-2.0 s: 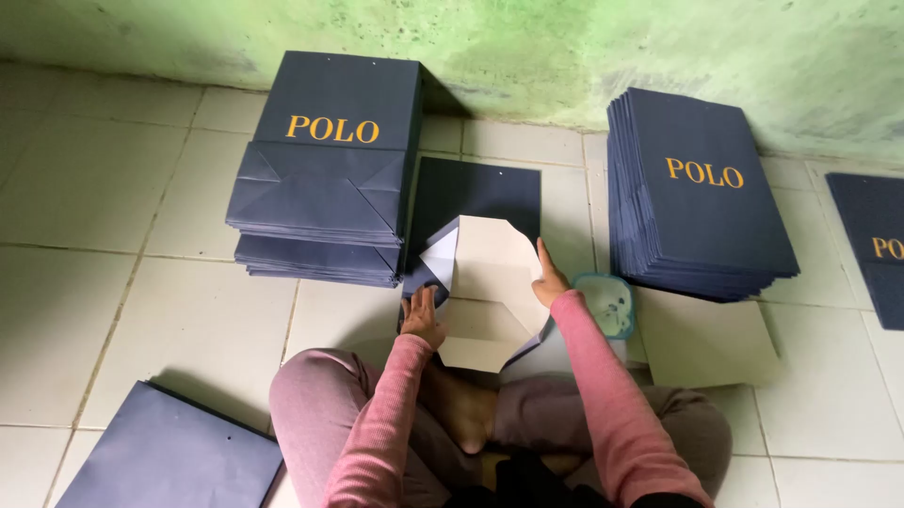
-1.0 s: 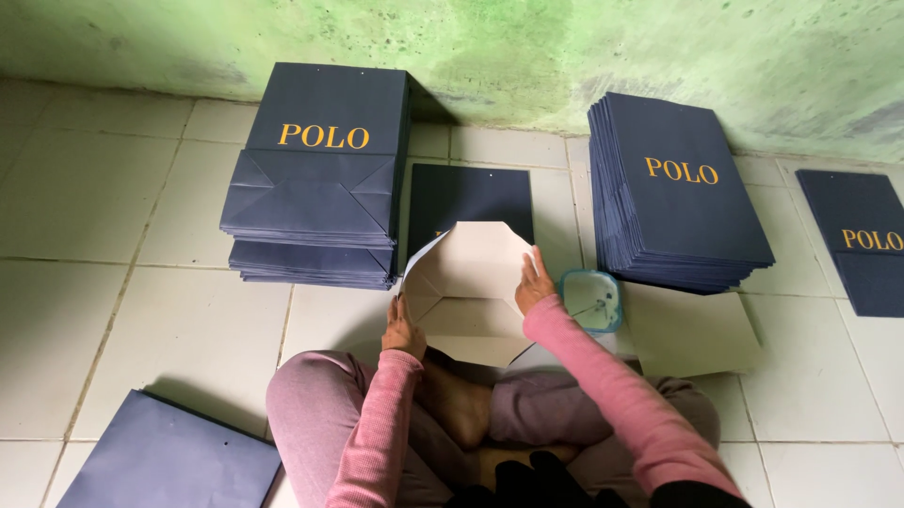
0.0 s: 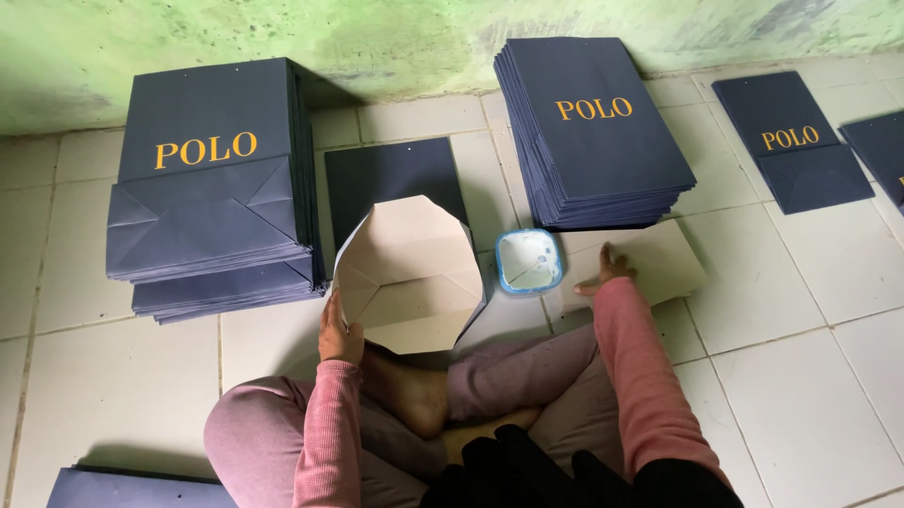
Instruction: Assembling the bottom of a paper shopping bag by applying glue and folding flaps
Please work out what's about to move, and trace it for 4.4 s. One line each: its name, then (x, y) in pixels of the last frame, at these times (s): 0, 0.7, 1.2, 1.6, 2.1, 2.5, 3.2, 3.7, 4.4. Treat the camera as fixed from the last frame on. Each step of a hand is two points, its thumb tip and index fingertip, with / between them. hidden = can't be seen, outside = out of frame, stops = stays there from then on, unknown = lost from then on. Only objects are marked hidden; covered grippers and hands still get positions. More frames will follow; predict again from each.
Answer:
beige cardboard insert: (636, 265) (636, 264) (638, 264) (639, 264) (641, 263) (637, 262) (637, 263) (637, 264) (478, 231)
right hand: (573, 294)/(607, 248) (581, 282)/(597, 255) (578, 283)/(604, 251) (582, 281)/(598, 261) (583, 301)/(595, 261) (639, 318)/(601, 271) (606, 312)/(603, 275) (596, 309)/(605, 280) (511, 281)/(502, 285)

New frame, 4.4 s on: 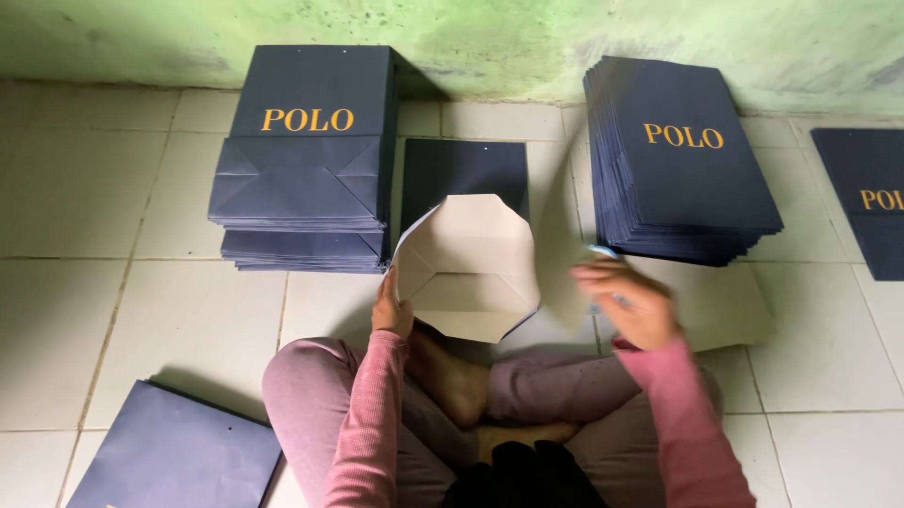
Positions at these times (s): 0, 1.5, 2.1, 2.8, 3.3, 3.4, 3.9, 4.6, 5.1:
beige cardboard insert: (568, 233) (463, 277) stops
thin glue applicator stick: (583, 288) (583, 288) (583, 288) (583, 288) (579, 289) (578, 290) (587, 276) (586, 251) (504, 260)
left hand: (403, 304)/(394, 266) (445, 290)/(459, 264) (463, 317)/(451, 268) (467, 318)/(453, 275) (466, 319)/(458, 283) (462, 320)/(456, 283) (457, 324)/(453, 293) (457, 322)/(455, 309) (455, 318)/(458, 313)
right hand: (589, 289)/(582, 290) (471, 312)/(465, 261) (483, 316)/(475, 271) (486, 317)/(476, 272) (588, 283)/(577, 281) (586, 291)/(572, 290) (588, 274)/(585, 270) (596, 253)/(595, 245) (510, 252)/(505, 252)

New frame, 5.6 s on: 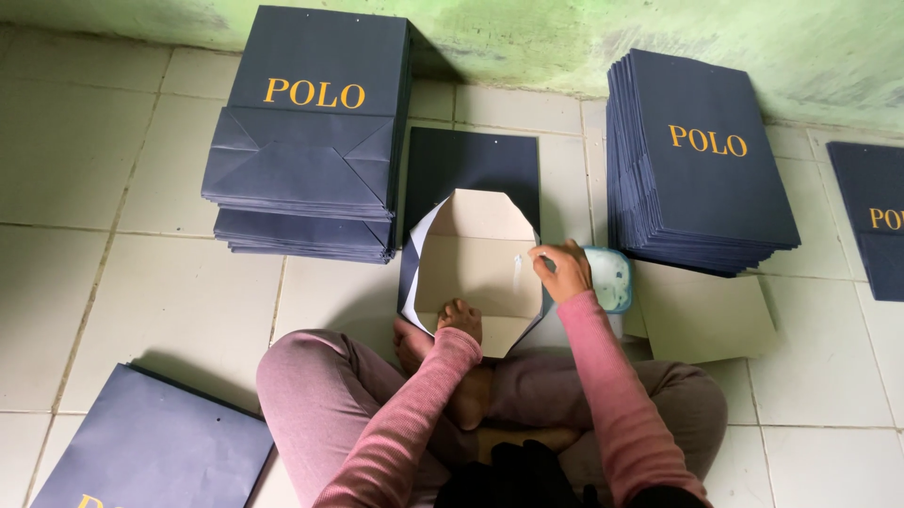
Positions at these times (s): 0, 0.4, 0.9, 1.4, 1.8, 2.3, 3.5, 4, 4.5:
thin glue applicator stick: (528, 255) (521, 270) (472, 278) (465, 253) (455, 279) (456, 264) (629, 309) (629, 309) (622, 300)
left hand: (470, 317)/(468, 316) (471, 318)/(467, 312) (475, 317)/(464, 313) (474, 318)/(462, 312) (476, 319)/(461, 312) (476, 312)/(458, 306) (416, 272)/(420, 252) (444, 305)/(427, 265) (450, 326)/(437, 285)
right hand: (534, 259)/(528, 256) (522, 269)/(520, 270) (476, 291)/(468, 290) (470, 249)/(466, 246) (446, 285)/(447, 283) (450, 264)/(453, 264) (509, 273)/(516, 246) (504, 302)/(503, 258) (620, 309)/(621, 300)

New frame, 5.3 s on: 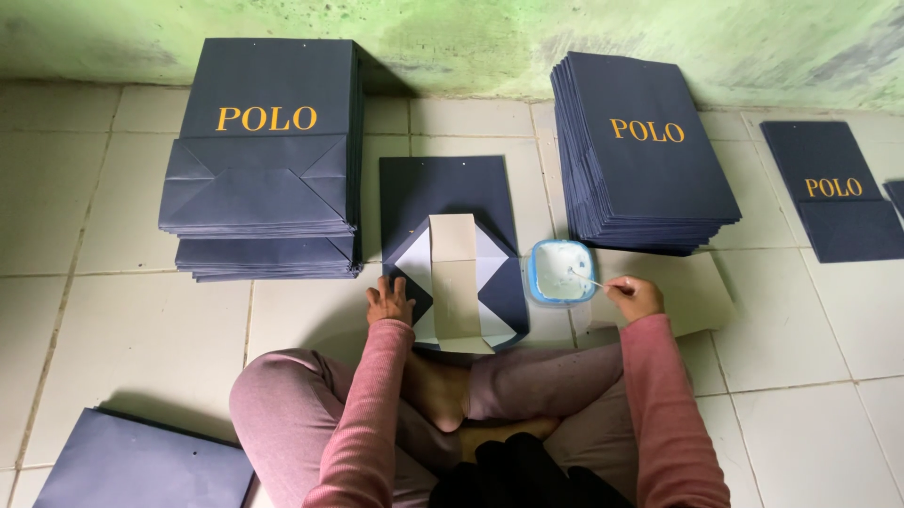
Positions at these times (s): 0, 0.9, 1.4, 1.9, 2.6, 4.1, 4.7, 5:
thin glue applicator stick: (596, 282) (592, 276) (450, 245) (427, 242) (425, 238) (398, 272) (401, 266) (422, 242)
left hand: (413, 305)/(401, 286) (414, 302)/(384, 265) (415, 303)/(381, 262) stops
right hand: (605, 289)/(604, 283) (597, 281)/(598, 274) (465, 256)/(465, 249) (449, 252)/(444, 249) (445, 252)/(441, 249) (415, 279)/(413, 279) (420, 276)/(418, 274) (441, 251)/(437, 249)

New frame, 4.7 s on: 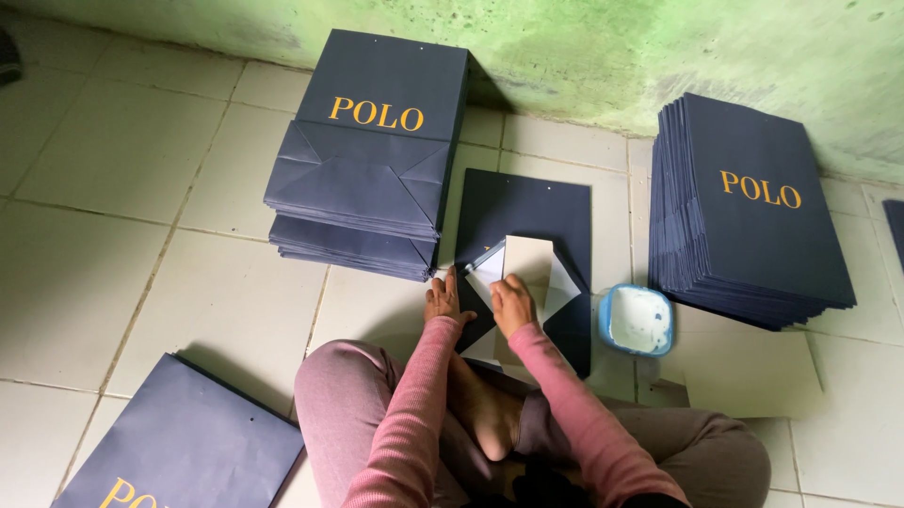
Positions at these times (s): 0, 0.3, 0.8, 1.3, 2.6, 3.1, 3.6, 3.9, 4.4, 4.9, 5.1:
thin glue applicator stick: (480, 279) (504, 259) (536, 251) (512, 256) (539, 253) (531, 258) (658, 310) (651, 327) (671, 329) (592, 296) (589, 293)
right hand: (493, 291)/(492, 290) (519, 271)/(516, 268) (540, 268)/(540, 264) (516, 270)/(515, 266) (539, 269)/(536, 264) (534, 274)/(531, 269) (668, 322)/(667, 318) (657, 333)/(655, 333) (676, 338)/(677, 333) (603, 306)/(602, 302) (599, 303)/(598, 300)

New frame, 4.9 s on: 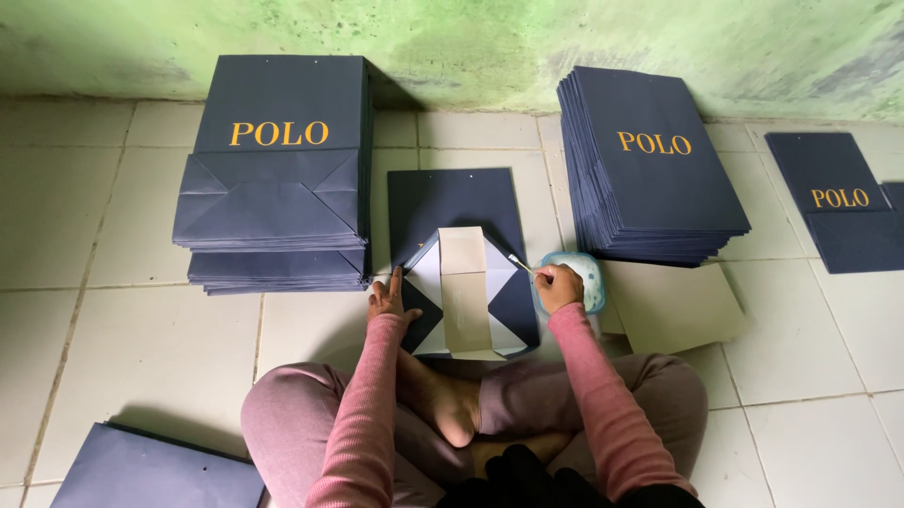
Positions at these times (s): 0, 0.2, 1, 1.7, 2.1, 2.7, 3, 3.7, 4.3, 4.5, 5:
thin glue applicator stick: (525, 268) (523, 266) (524, 267) (511, 255) (511, 254) (523, 265) (591, 271) (598, 287) (603, 302) stops
right hand: (537, 275)/(536, 272) (534, 274)/(532, 271) (535, 270)/(532, 271) (525, 254)/(521, 257) (521, 252)/(519, 254) (535, 260)/(530, 265) (585, 270)/(580, 267) (506, 270)/(494, 214) (462, 329)/(440, 302) (431, 295)/(412, 284) (463, 325)/(437, 317)

